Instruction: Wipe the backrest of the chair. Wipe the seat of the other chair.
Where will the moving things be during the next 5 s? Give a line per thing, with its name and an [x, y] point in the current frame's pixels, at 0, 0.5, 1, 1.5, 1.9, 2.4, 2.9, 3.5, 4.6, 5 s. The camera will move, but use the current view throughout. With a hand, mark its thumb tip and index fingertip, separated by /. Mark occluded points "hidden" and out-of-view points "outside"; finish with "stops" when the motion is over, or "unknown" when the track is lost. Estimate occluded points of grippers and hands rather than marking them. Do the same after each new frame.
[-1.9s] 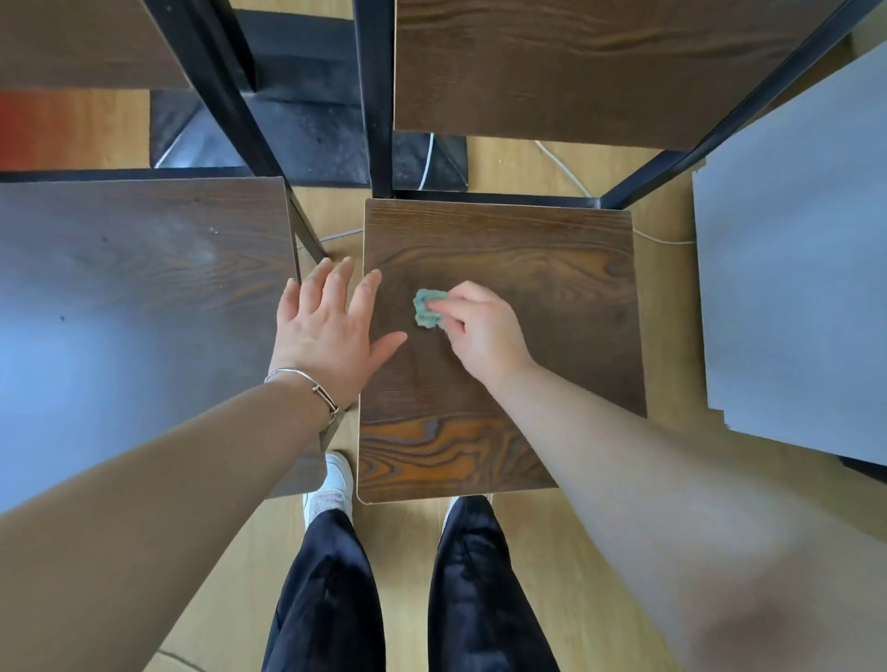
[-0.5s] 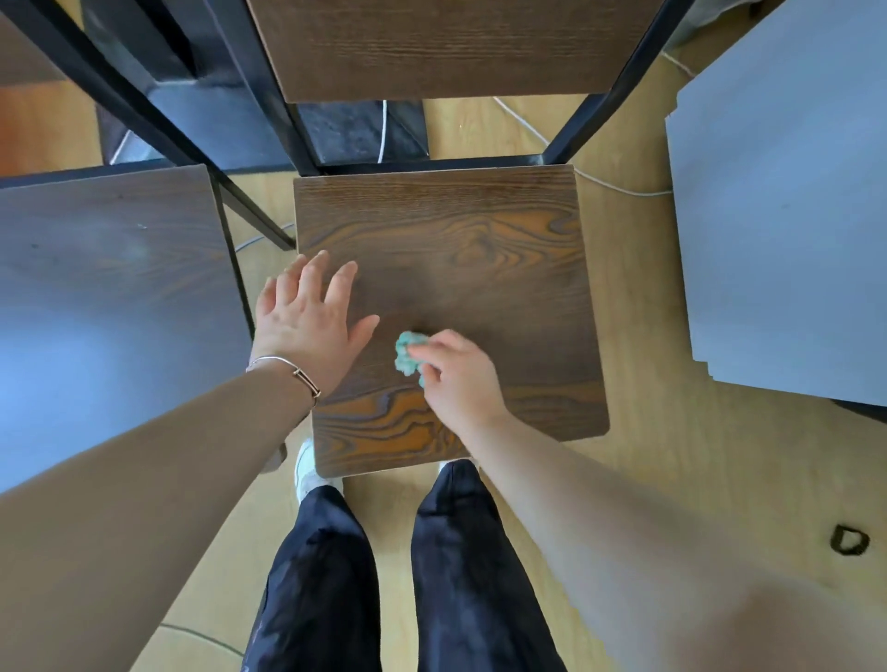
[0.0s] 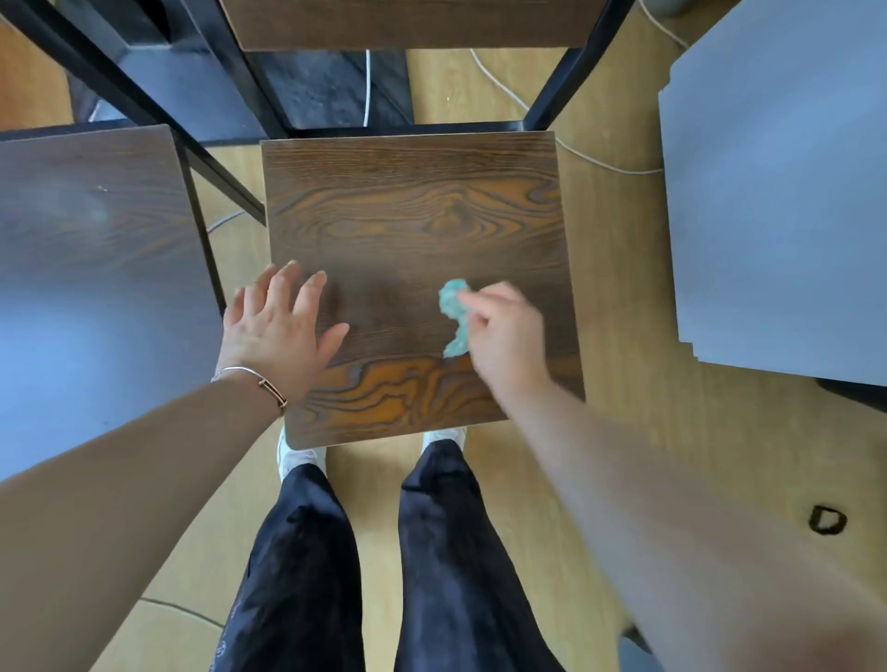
green and white striped cloth: [455, 314] [511, 309] [310, 426] [565, 394] [503, 354] [286, 421] [245, 457] outside outside outside
left hand: [341, 322]/[313, 272] [351, 332]/[330, 276] [270, 405]/[259, 342] [334, 406]/[325, 348] [289, 386]/[276, 332] [176, 412]/[154, 355] [82, 444]/[56, 385] outside outside outside
right hand: [479, 318]/[457, 298] [527, 322]/[516, 299] [330, 449]/[313, 429] [579, 406]/[575, 380] [511, 371]/[508, 346] [309, 435]/[292, 417] [258, 464]/[245, 441] outside [11, 356]/[10, 322] [37, 320]/[54, 316]

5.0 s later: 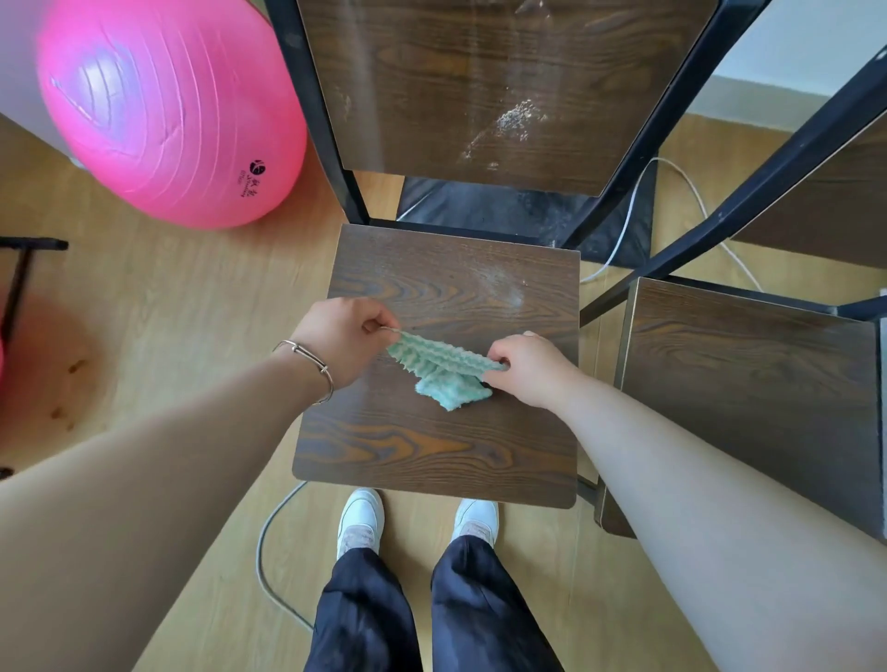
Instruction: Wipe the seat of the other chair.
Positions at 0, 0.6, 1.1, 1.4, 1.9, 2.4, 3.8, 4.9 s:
green and white striped cloth: [445, 370] [438, 270] [444, 375] [444, 393] [438, 400] [442, 400] [442, 404] [399, 386]
left hand: [393, 325]/[393, 328] [352, 248]/[351, 251] [368, 399]/[366, 409] [365, 442]/[364, 454] [364, 460]/[364, 472] [366, 422]/[364, 421] [378, 402]/[375, 401] [319, 412]/[305, 363]
right hand: [485, 369]/[487, 368] [522, 271]/[526, 275] [509, 424]/[515, 430] [504, 452]/[507, 452] [480, 460]/[481, 431] [502, 429]/[499, 419] [506, 419]/[504, 408] [400, 394]/[402, 376]

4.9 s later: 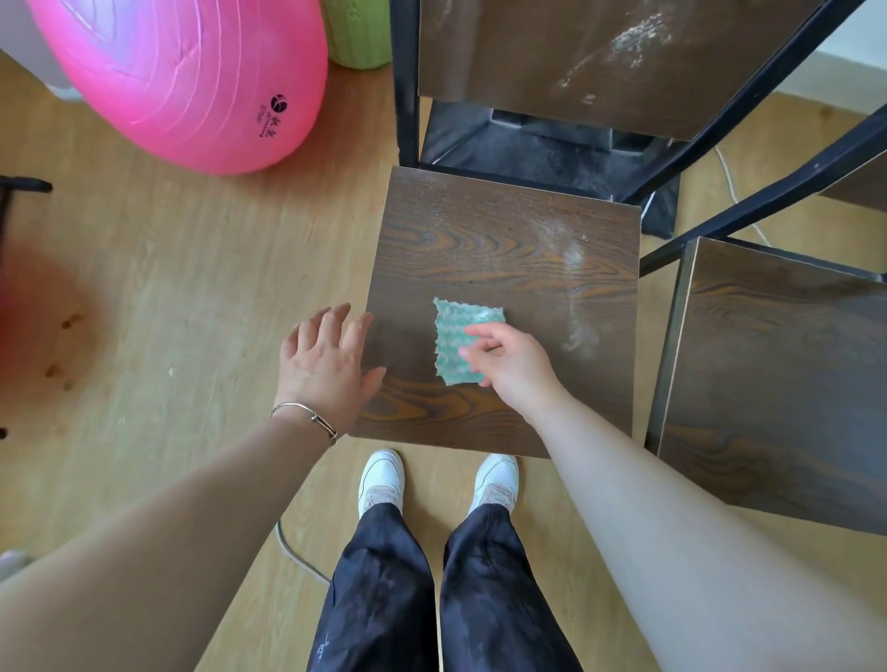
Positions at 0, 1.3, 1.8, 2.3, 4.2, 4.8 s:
green and white striped cloth: [462, 341] [396, 183] [366, 313] [361, 424] [407, 429] [490, 162]
left hand: [379, 367]/[362, 315] [337, 252]/[313, 206] [319, 316]/[294, 271] [328, 370]/[305, 331] [367, 370]/[349, 336] [432, 231]/[413, 200]
right hand: [464, 350]/[464, 332] [399, 183]/[398, 168] [359, 317]/[376, 333] [359, 433]/[391, 442] [414, 445]/[398, 431] [499, 159]/[502, 157]

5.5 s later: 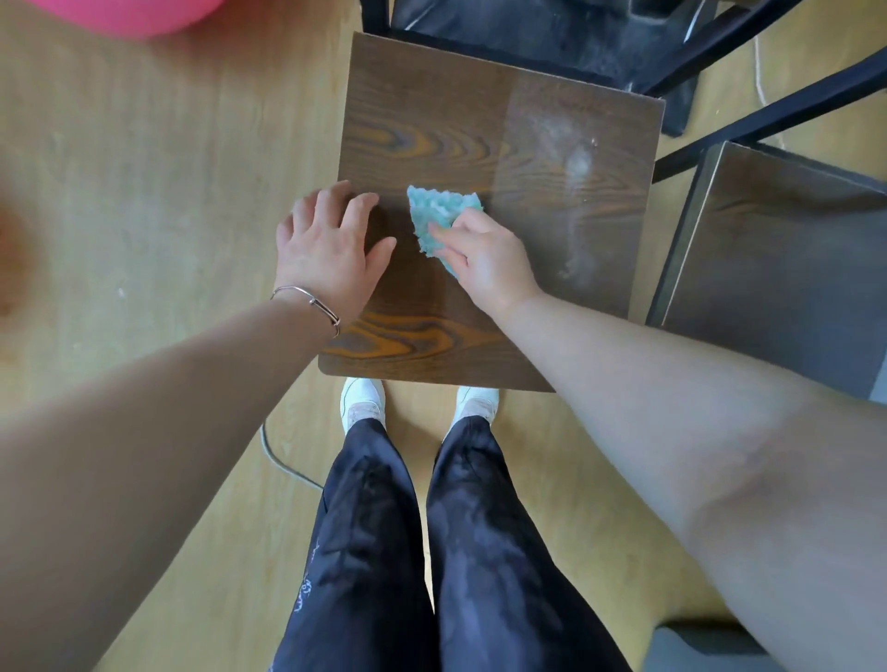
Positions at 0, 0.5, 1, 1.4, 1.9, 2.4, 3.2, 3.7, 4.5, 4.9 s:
green and white striped cloth: [438, 218] [424, 366] [527, 138] [516, 83] [466, 293] [466, 377] [565, 95] [512, 289] [582, 230] [620, 101]
left hand: [387, 239]/[366, 197] [384, 304]/[363, 267] [456, 171]/[430, 126] [464, 157]/[441, 114] [425, 267]/[402, 227] [442, 320]/[422, 280] [530, 140]/[509, 92] [500, 253]/[479, 209] [522, 257]/[505, 212] [557, 181]/[537, 132]
right hand: [439, 243]/[443, 242] [430, 394]/[441, 395] [535, 141]/[542, 115] [525, 89]/[525, 68] [480, 297]/[488, 299] [470, 391]/[475, 395] [580, 73]/[580, 89] [514, 302]/[517, 293] [588, 227]/[588, 226] [637, 84]/[640, 85]

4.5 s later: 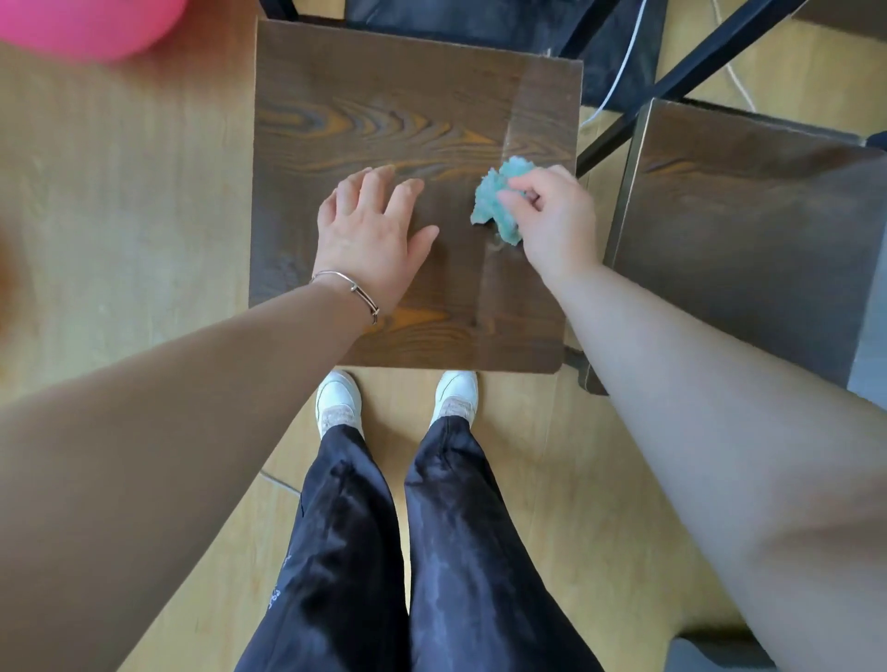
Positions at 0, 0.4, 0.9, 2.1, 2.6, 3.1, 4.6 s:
green and white striped cloth: [500, 198] [533, 68] [500, 167] [542, 159] [553, 85] [538, 249] [564, 78]
left hand: [430, 226]/[412, 183] [455, 145]/[434, 100] [460, 194]/[440, 150] [484, 216]/[465, 168] [509, 146]/[493, 99] [507, 228]/[487, 186] [548, 109]/[531, 58]
right hand: [504, 193]/[507, 194] [545, 48]/[552, 50] [505, 171]/[501, 165] [551, 158]/[550, 152] [567, 65]/[569, 61] [548, 250]/[542, 250] [583, 64]/[583, 62]

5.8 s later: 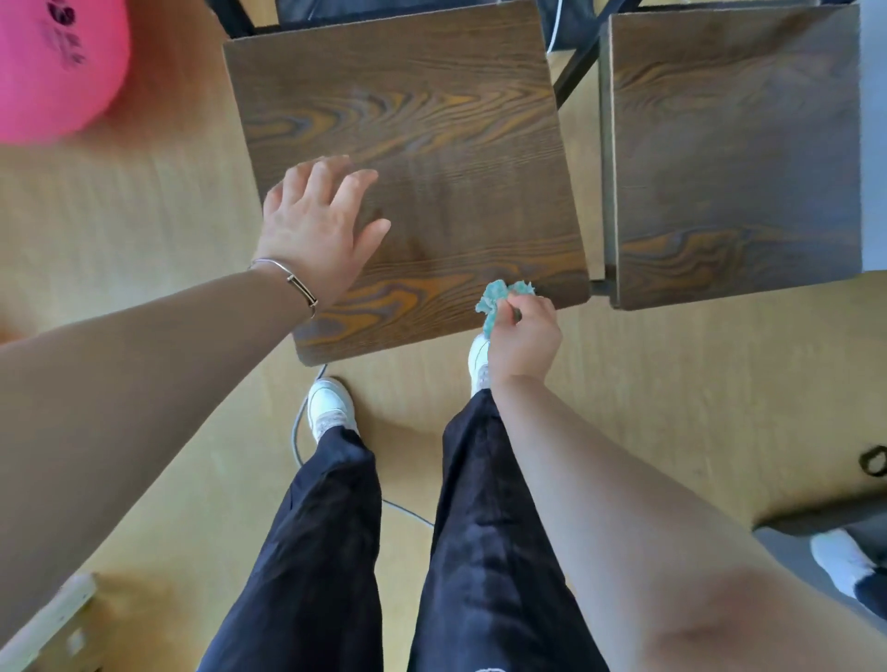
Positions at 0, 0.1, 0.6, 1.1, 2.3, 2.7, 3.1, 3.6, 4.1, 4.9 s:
green and white striped cloth: [498, 301] [468, 307] [323, 343] [343, 267] [426, 218] [278, 276] [431, 181] [533, 139] [376, 153] [301, 333]
left hand: [381, 219]/[363, 171] [351, 221]/[333, 171] [219, 242]/[197, 193] [227, 223]/[207, 174] [320, 153]/[306, 105] [211, 200]/[183, 156] [302, 150]/[279, 105] [405, 73]/[385, 31] [267, 96]/[237, 59] [177, 234]/[142, 191]
right hand: [507, 307]/[503, 304] [478, 315]/[474, 310] [333, 349]/[330, 348] [348, 268]/[352, 261] [430, 227]/[436, 208] [286, 294]/[281, 275] [437, 185]/[445, 169] [539, 143]/[546, 130] [384, 162]/[383, 144] [318, 345]/[305, 337]

